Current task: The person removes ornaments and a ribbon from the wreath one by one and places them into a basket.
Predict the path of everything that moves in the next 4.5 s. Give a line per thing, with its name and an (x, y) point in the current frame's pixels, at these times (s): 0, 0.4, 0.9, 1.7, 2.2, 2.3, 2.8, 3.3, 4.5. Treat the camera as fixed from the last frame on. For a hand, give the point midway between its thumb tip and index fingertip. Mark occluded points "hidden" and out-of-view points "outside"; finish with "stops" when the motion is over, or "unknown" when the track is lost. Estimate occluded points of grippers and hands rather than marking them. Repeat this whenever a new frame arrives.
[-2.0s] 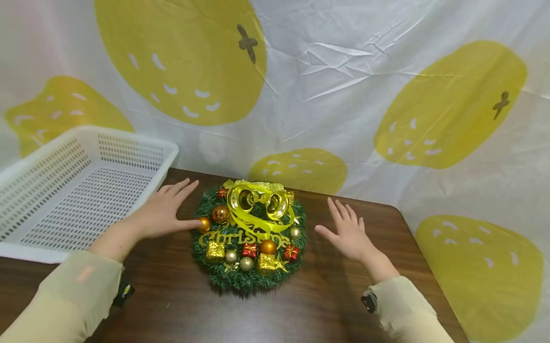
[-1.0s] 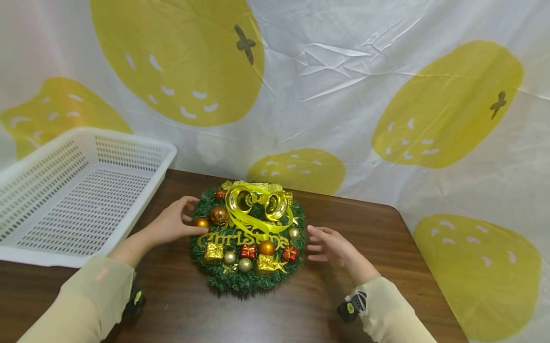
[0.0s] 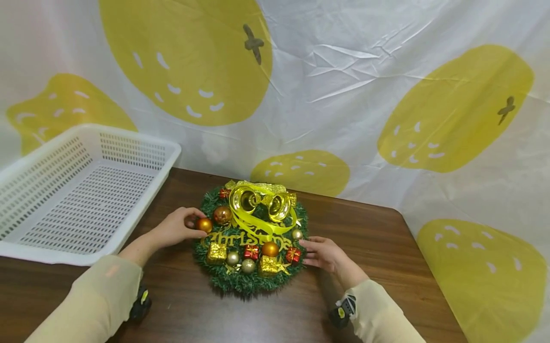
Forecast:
orange ball ornament: (205, 226) (205, 218) (204, 213) (210, 204) (213, 193) (214, 191) (210, 178) (193, 166) (131, 158)
left hand: (215, 223) (214, 216) (215, 209) (221, 202) (222, 191) (223, 189) (219, 177) (205, 165) (145, 157)

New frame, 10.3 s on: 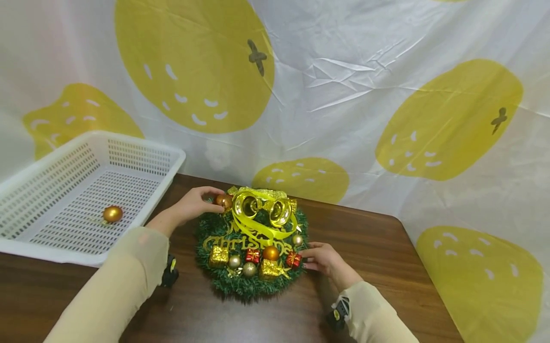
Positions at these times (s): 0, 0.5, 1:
shiny copper ball ornament: (223, 202) (217, 189) (204, 178)
left hand: (231, 199) (225, 186) (213, 174)

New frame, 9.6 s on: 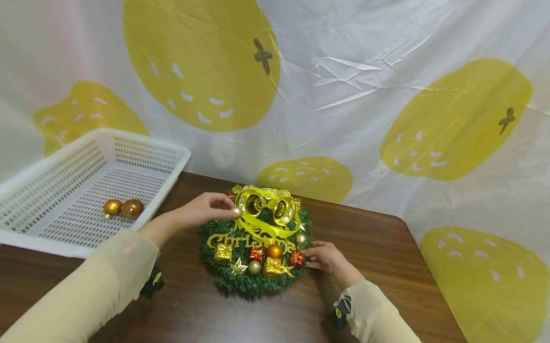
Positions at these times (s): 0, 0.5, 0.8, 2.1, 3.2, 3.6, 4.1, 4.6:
small pale gold ball ornament: (235, 212) (226, 196) (213, 183) (146, 170) (136, 190) (118, 214) stops
left hand: (242, 211) (231, 195) (219, 183) (154, 169) (148, 190) (151, 188) (174, 180) (210, 191)

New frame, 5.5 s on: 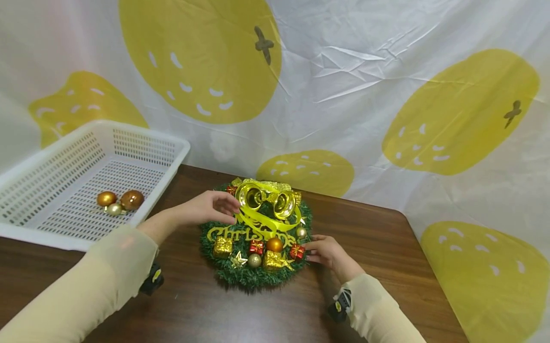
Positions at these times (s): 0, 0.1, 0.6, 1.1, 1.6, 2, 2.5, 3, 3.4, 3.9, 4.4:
small champagne gold ball ornament: (254, 260) (254, 260) (254, 260) (254, 260) (256, 259) (255, 259) (255, 260) (255, 254) (253, 245) (248, 235) (243, 221)
left hand: (244, 212) (248, 217) (259, 230) (263, 242) (263, 253) (262, 256) (262, 258) (262, 252) (260, 242) (256, 232) (250, 218)

